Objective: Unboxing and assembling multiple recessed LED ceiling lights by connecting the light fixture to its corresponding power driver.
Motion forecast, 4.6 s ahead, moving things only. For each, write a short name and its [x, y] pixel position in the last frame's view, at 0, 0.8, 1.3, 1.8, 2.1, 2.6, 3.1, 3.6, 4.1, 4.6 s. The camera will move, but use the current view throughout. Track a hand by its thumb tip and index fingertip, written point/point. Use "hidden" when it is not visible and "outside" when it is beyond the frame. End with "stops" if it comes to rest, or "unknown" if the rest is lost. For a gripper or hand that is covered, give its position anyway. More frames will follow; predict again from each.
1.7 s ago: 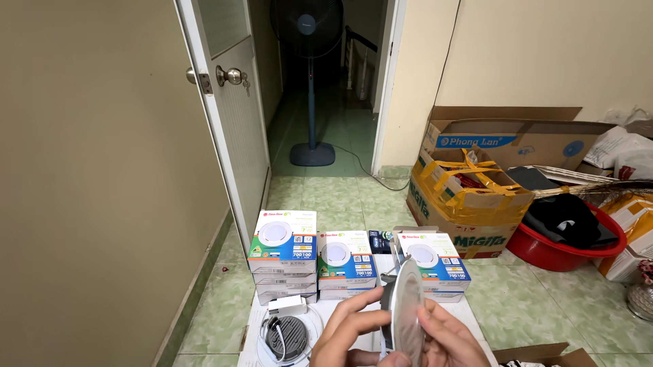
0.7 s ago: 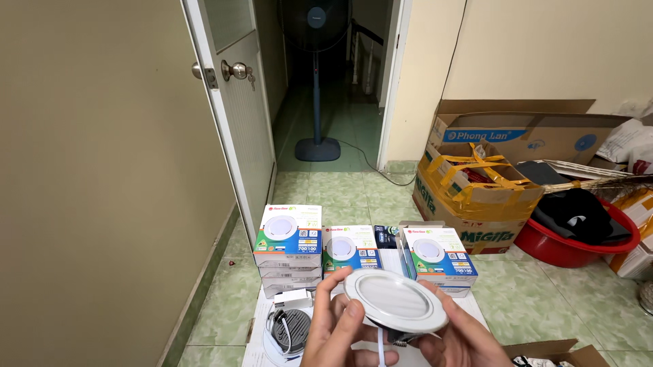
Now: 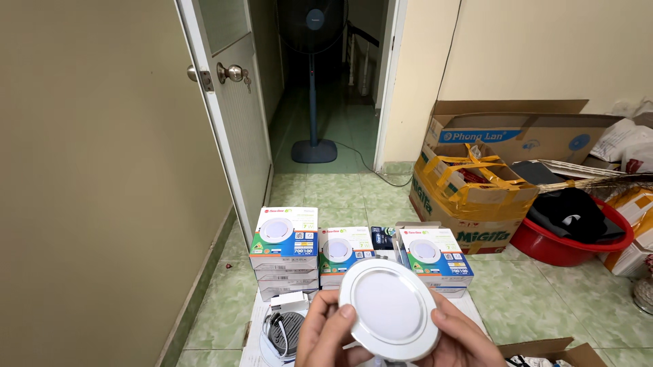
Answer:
round white LED downlight with grey ribbed back: [389, 309] [366, 319] [369, 319] [378, 323] [388, 316] [395, 308] stops
left hand: [350, 307]/[353, 300] [337, 300]/[345, 307] [336, 300]/[342, 306] [346, 306]/[354, 302] [345, 303]/[363, 300] [384, 329]/[370, 287] [383, 329]/[375, 291] [384, 328]/[376, 293] [387, 336]/[375, 292] [380, 327]/[375, 289]
right hand: [432, 310]/[403, 277] [409, 365]/[398, 305] [419, 336]/[415, 282] [396, 366]/[380, 327] [401, 333]/[403, 307] [406, 327]/[414, 288] [413, 322]/[419, 286] [413, 320]/[419, 285] [413, 328]/[421, 289] [420, 313]/[410, 285]

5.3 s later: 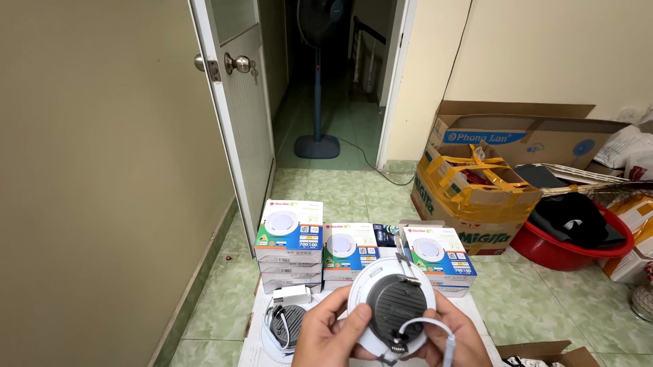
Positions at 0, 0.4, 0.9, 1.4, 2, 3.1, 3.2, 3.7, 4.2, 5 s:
round white LED downlight with grey ribbed back: [394, 307] [391, 295] [392, 305] [402, 306] [402, 308] [364, 320] [370, 356] outside outside outside
white rectangular LED driver with cable: hidden hidden hidden hidden hidden [493, 363] outside outside outside [392, 354]
left hand: [368, 306]/[371, 284] [357, 296]/[365, 279] [358, 299]/[367, 289] [364, 298]/[377, 297] [366, 298]/[374, 297] [348, 309]/[357, 292] [360, 336]/[359, 323] [371, 357]/[374, 345] [380, 364]/[394, 356] [384, 359]/[391, 338]
right hand: [421, 309]/[401, 283] [405, 324]/[415, 284] [397, 343]/[416, 300] [434, 305]/[420, 285] [430, 301]/[409, 282] outside/[446, 327] outside/[455, 330] outside/[387, 358] outside/[386, 354] outside/[383, 333]

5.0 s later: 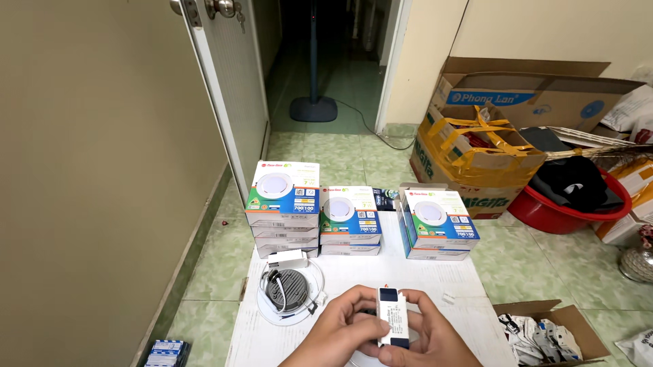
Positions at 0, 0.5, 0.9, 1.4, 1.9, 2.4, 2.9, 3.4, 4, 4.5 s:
left hand: [385, 323]/[392, 302] [385, 308]/[377, 308] [375, 297]/[374, 294] [375, 300]/[377, 294] [371, 295]/[375, 291] [370, 296]/[374, 292] [378, 307]/[376, 302] [377, 296]/[381, 295] [387, 305]/[382, 312] [391, 309]/[389, 316]
right hand: [379, 346]/[383, 296] [392, 336]/[394, 308] [401, 327]/[386, 316] [404, 314]/[378, 317] [406, 308]/[374, 309] [405, 308]/[372, 308] [407, 314]/[380, 312] [415, 308]/[381, 303] [418, 313]/[394, 302] [400, 344]/[410, 296]

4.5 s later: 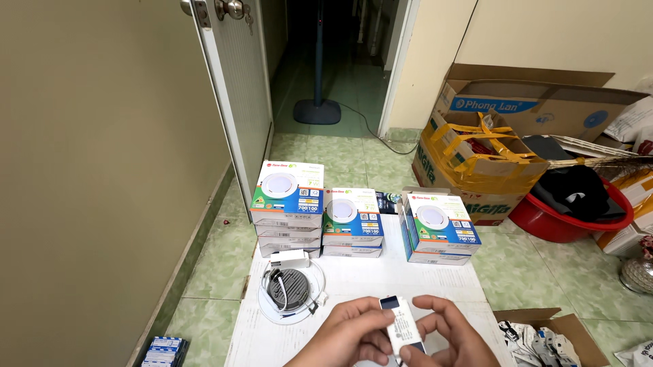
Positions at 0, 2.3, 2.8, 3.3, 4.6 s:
white rectangular LED driver with cable: [402, 327] [430, 365] outside outside outside
left hand: [393, 312]/[391, 319] [417, 347]/[429, 330] [421, 364]/[437, 340] [421, 339]/[451, 354] [411, 361]/[415, 326]

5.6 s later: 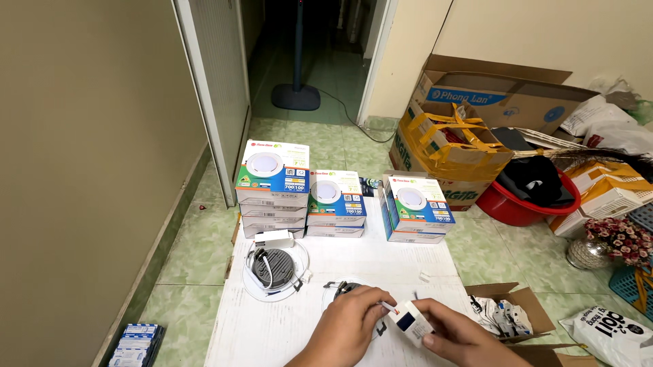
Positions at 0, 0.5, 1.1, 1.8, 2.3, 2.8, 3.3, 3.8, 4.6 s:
round white LED downlight with grey ribbed back: [351, 305] [351, 305] [351, 305] [357, 310] [360, 313] [371, 321] [394, 339] [383, 327] [400, 273]
white rectangular LED driver with cable: [412, 323] [429, 317] [460, 330] [477, 326] [475, 293] [493, 289] [476, 282] [425, 271] [475, 282]
left hand: [382, 306]/[394, 303] [390, 301]/[396, 299] [401, 306]/[401, 306] [361, 339]/[353, 285] [350, 350]/[353, 289] [366, 343]/[372, 291] [365, 358]/[399, 281] [366, 291]/[367, 284] [402, 299]/[387, 258]
right hand: [419, 334]/[401, 307] [424, 339]/[440, 303] [469, 316]/[450, 318] [487, 326]/[460, 298] [496, 273]/[466, 277] [491, 288]/[474, 270] [485, 261]/[446, 253] [413, 269]/[404, 238] [446, 276]/[471, 247]

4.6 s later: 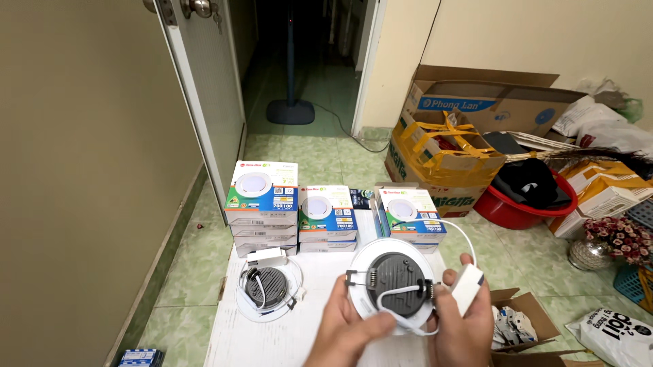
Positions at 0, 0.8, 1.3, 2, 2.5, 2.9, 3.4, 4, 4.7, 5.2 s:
round white LED downlight with grey ribbed back: [392, 284] [387, 295] [384, 318] [388, 298] [387, 303] [381, 295] [383, 292] [374, 292] [377, 300] [378, 303]
white rectangular LED driver with cable: [464, 291] [453, 296] [432, 304] [437, 311] [436, 326] [425, 316] [426, 322] [411, 318] [417, 330] [423, 334]
left hand: [390, 311]/[376, 270] [383, 316]/[374, 256] [370, 345]/[382, 278] [371, 311]/[374, 252] [363, 303]/[368, 250] [409, 329]/[372, 270] [378, 300]/[375, 260] [406, 330]/[364, 272] [407, 332]/[365, 280] [408, 330]/[366, 286]
right hand: [435, 285]/[459, 255] [440, 285]/[440, 245] [416, 300]/[409, 262] [418, 298]/[415, 259] [407, 312]/[411, 261] [432, 308]/[411, 276] [421, 306]/[412, 265] [427, 315]/[410, 287] [436, 258]/[420, 245] [463, 271]/[442, 265]

